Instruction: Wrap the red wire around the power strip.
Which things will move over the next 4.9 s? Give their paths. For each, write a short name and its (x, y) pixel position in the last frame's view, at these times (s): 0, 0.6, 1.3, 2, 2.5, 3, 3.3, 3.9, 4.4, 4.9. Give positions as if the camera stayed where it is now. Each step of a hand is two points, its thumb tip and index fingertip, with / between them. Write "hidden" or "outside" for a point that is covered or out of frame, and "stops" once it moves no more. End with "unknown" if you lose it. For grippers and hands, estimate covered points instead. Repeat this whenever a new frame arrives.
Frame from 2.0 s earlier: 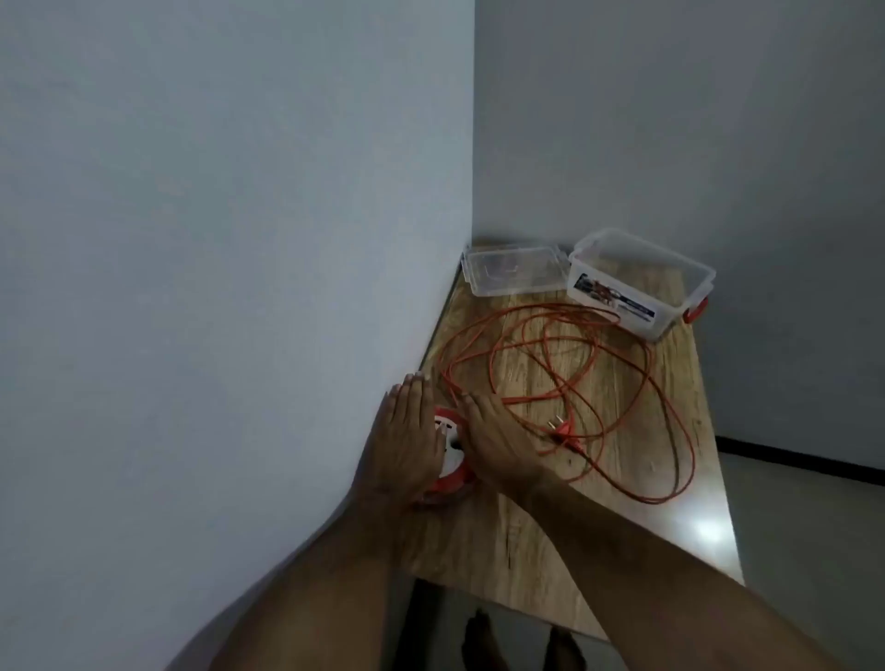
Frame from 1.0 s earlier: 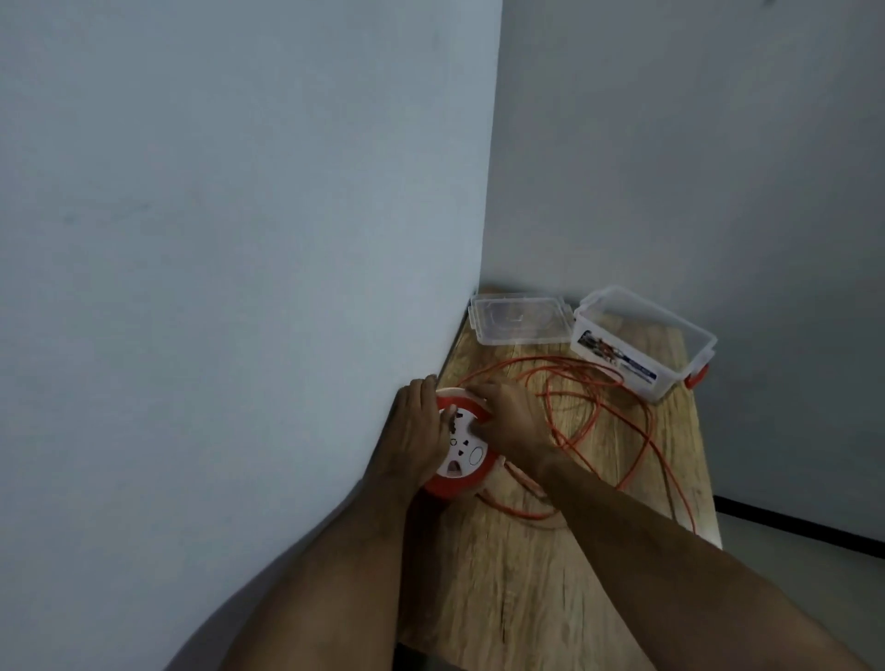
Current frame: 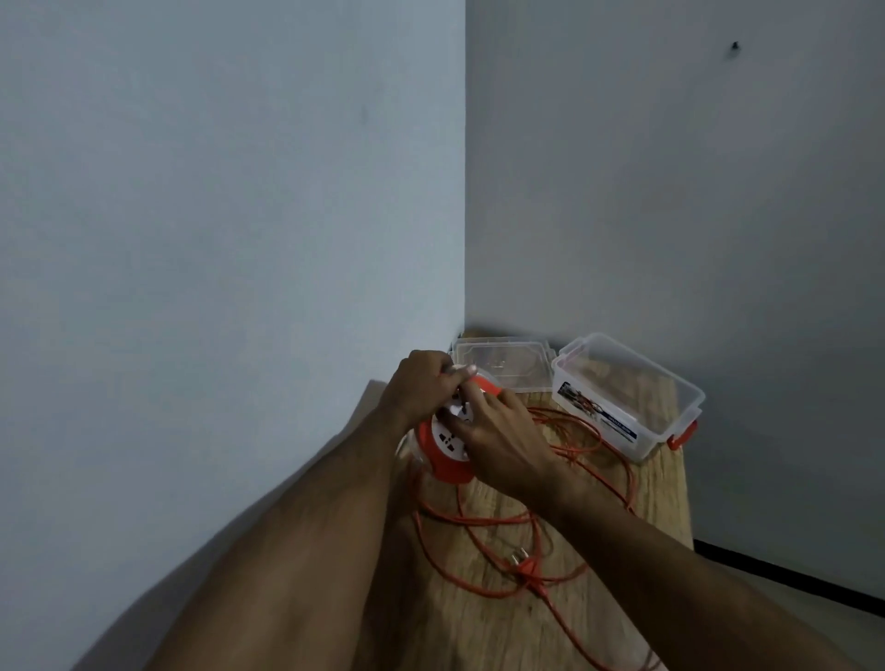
round red and white power strip reel with red cord: (458, 426) (450, 415) (445, 411) (449, 404) (452, 408) (445, 397) (459, 400) (462, 403) stops
left hand: (472, 364)/(454, 385) (464, 361)/(441, 381) (464, 353)/(444, 374) (457, 341)/(437, 369) (467, 349)/(443, 372) (455, 333)/(432, 365) (468, 343)/(446, 368) (470, 348)/(443, 370) stops
right hand: (458, 458)/(442, 405) (441, 399)/(454, 417) (431, 425)/(444, 387) (441, 425)/(446, 381) (430, 405)/(451, 387) (454, 391)/(466, 370) (439, 419)/(463, 374) (465, 381)/(470, 398) (444, 420)/(471, 373) (458, 385)/(492, 397)

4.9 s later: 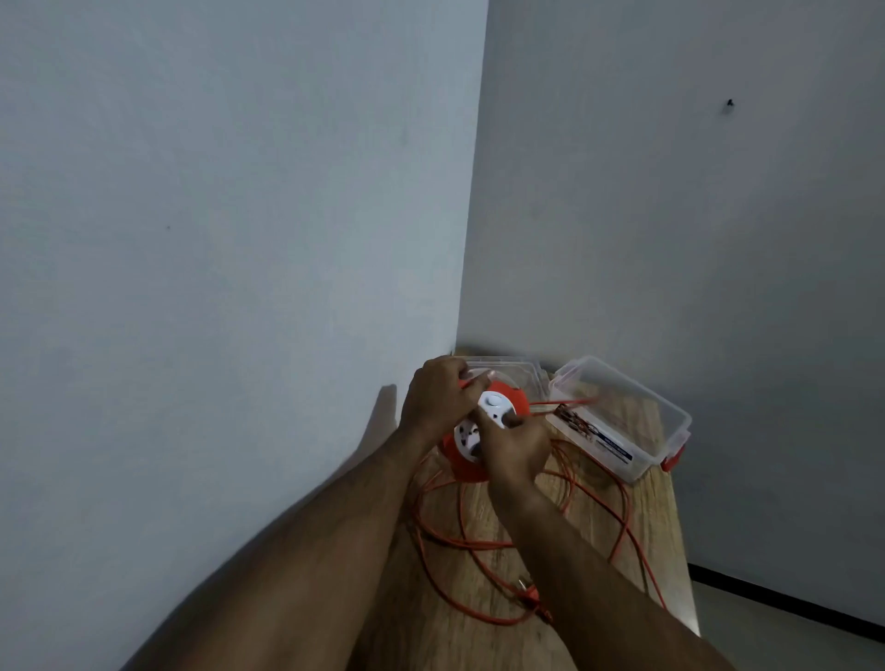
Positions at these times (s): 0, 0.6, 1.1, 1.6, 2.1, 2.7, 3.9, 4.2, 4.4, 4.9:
round red and white power strip reel with red cord: (484, 427) (486, 416) (489, 422) (483, 412) (491, 420) (486, 413) (494, 412) (484, 417) (489, 419) (479, 407)
left hand: (491, 372)/(466, 393) (486, 362)/(468, 385) (496, 367)/(475, 385) (481, 355)/(464, 380) (492, 363)/(472, 381) (484, 356)/(470, 374) (490, 356)/(477, 375) (486, 359)/(468, 381) (489, 363)/(470, 380) (472, 352)/(457, 378)
right hand: (475, 406)/(505, 418) (461, 436)/(485, 396) (480, 397)/(507, 409) (471, 423)/(490, 385) (470, 399)/(502, 396) (468, 425)/(493, 383) (465, 425)/(493, 389) (460, 418)/(483, 388) (477, 396)/(509, 405) (477, 413)/(492, 385)

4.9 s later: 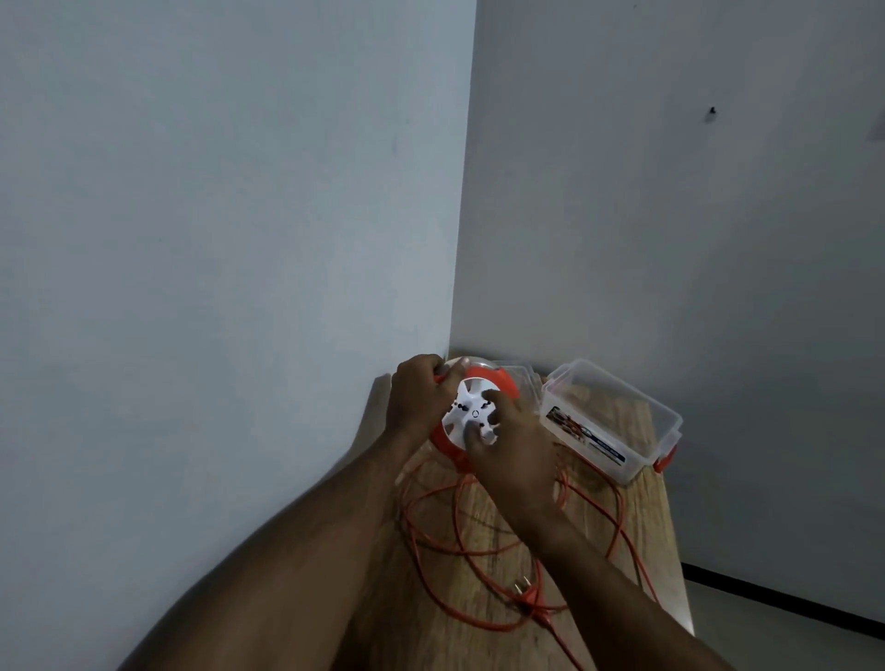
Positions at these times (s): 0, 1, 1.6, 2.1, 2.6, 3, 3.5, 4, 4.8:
left hand: (465, 358)/(450, 385) (464, 360)/(450, 385) (475, 359)/(460, 382) (479, 363)/(461, 385) (481, 359)/(467, 376) (480, 363)/(466, 381) (464, 358)/(451, 380) (475, 360)/(460, 380) (465, 360)/(453, 378)
right hand: (471, 420)/(486, 391) (487, 410)/(498, 412) (456, 415)/(478, 391) (489, 395)/(483, 421) (453, 432)/(484, 388) (456, 416)/(485, 388) (498, 401)/(515, 394) (458, 422)/(481, 388) (470, 416)/(492, 383)

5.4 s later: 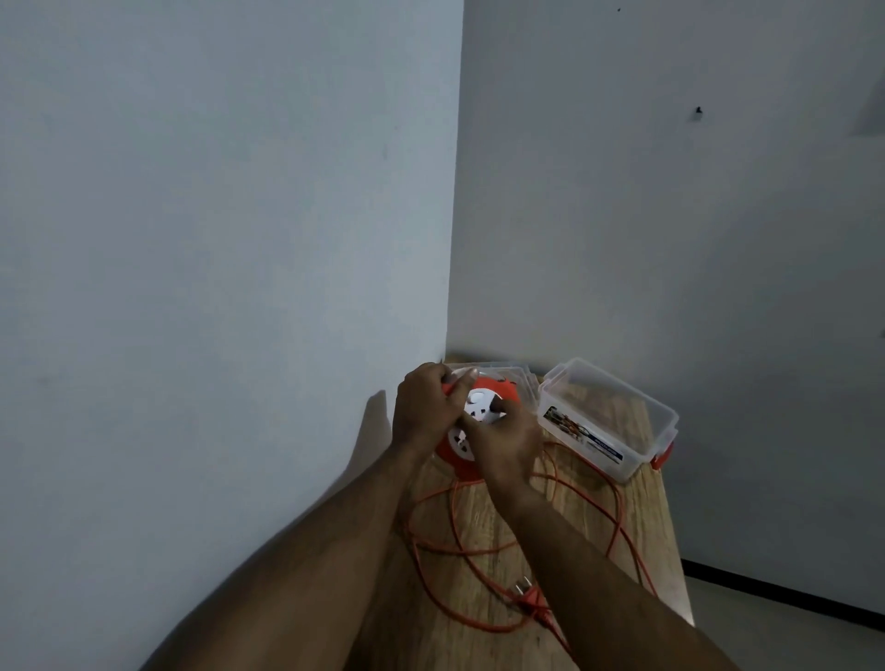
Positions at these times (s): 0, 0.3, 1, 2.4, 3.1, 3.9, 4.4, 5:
left hand: (472, 370)/(456, 388) (485, 380)/(465, 391) (468, 362)/(457, 382) (469, 367)/(454, 393) (452, 360)/(442, 382) (474, 375)/(456, 392) (466, 366)/(455, 384) (478, 374)/(461, 388)
right hand: (456, 405)/(486, 396) (488, 404)/(481, 426) (456, 424)/(477, 393) (449, 424)/(474, 397) (464, 418)/(479, 390) (484, 399)/(480, 430) (449, 434)/(474, 392) (475, 399)/(496, 421)

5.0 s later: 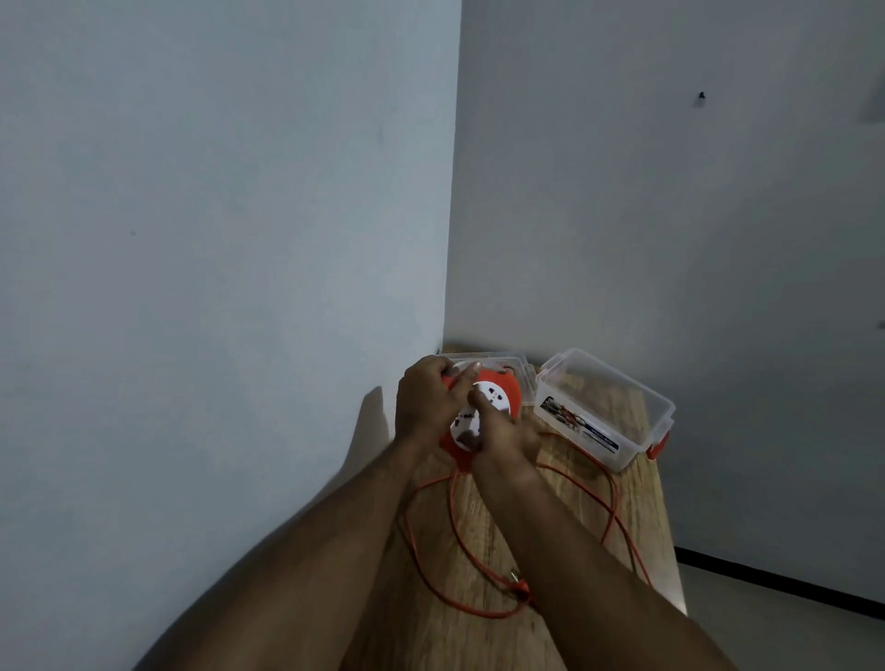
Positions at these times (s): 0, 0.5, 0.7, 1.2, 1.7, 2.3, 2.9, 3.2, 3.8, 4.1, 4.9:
round red and white power strip reel with red cord: (478, 416) (470, 400) (470, 405) (475, 413) (472, 406) (468, 415) (466, 409) (461, 416) (455, 408) (465, 404) (463, 415)
left hand: (475, 363)/(458, 377) (455, 349)/(446, 372) (462, 353)/(451, 369) (469, 361)/(452, 380) (459, 355)/(448, 371) (461, 361)/(445, 375) (456, 357)/(444, 373) (451, 362)/(440, 381) (436, 359)/(427, 387) (449, 355)/(441, 375) (454, 363)/(439, 381)
right hand: (472, 388)/(493, 410) (452, 413)/(475, 376) (450, 417)/(473, 378) (474, 384)/(472, 409) (446, 422)/(468, 380) (452, 391)/(479, 405) (445, 434)/(464, 388) (444, 431)/(460, 390) (473, 401)/(486, 405) (443, 422)/(464, 383) (455, 395)/(470, 409)

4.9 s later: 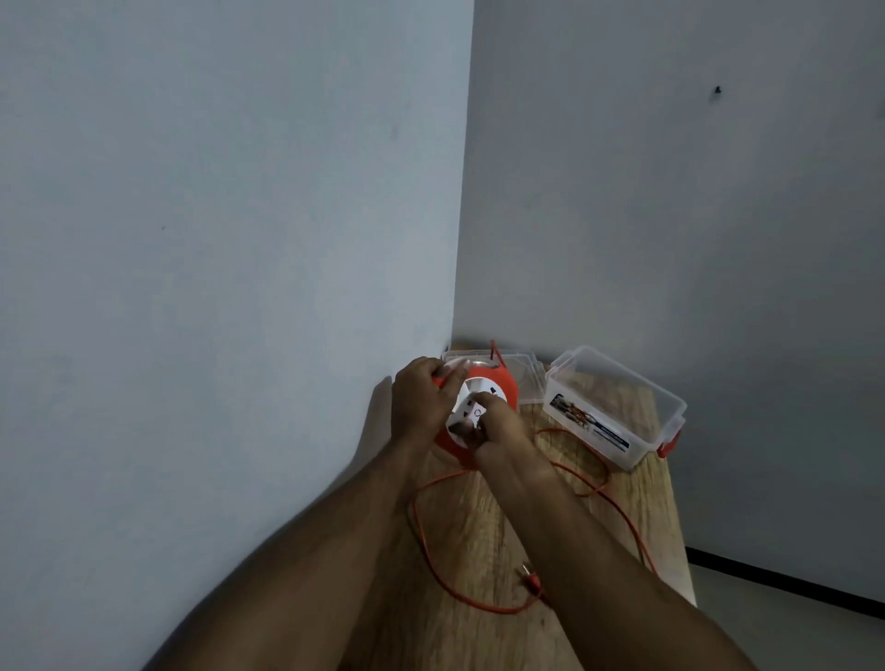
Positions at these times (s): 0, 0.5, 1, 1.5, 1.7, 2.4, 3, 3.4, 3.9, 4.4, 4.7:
round red and white power strip reel with red cord: (474, 412) (477, 407) (481, 419) (477, 409) (480, 413) (466, 410) (461, 414) (459, 425) (471, 412) (476, 396) (474, 394)
left hand: (466, 360)/(451, 378) (471, 356)/(456, 371) (499, 366)/(471, 377) (488, 350)/(462, 370) (494, 354)/(466, 371) (484, 356)/(456, 370) (495, 357)/(466, 372) (493, 370)/(472, 375) (507, 361)/(483, 364) (494, 340)/(469, 359) (499, 340)/(477, 353)
right hand: (466, 392)/(481, 406) (450, 418)/(477, 381) (478, 416)/(486, 416) (457, 424)/(479, 385) (451, 418)/(482, 383) (478, 407)/(486, 410) (469, 444)/(455, 411) (477, 461)/(443, 416) (464, 451)/(449, 400) (461, 403)/(481, 367) (474, 428)/(469, 370)

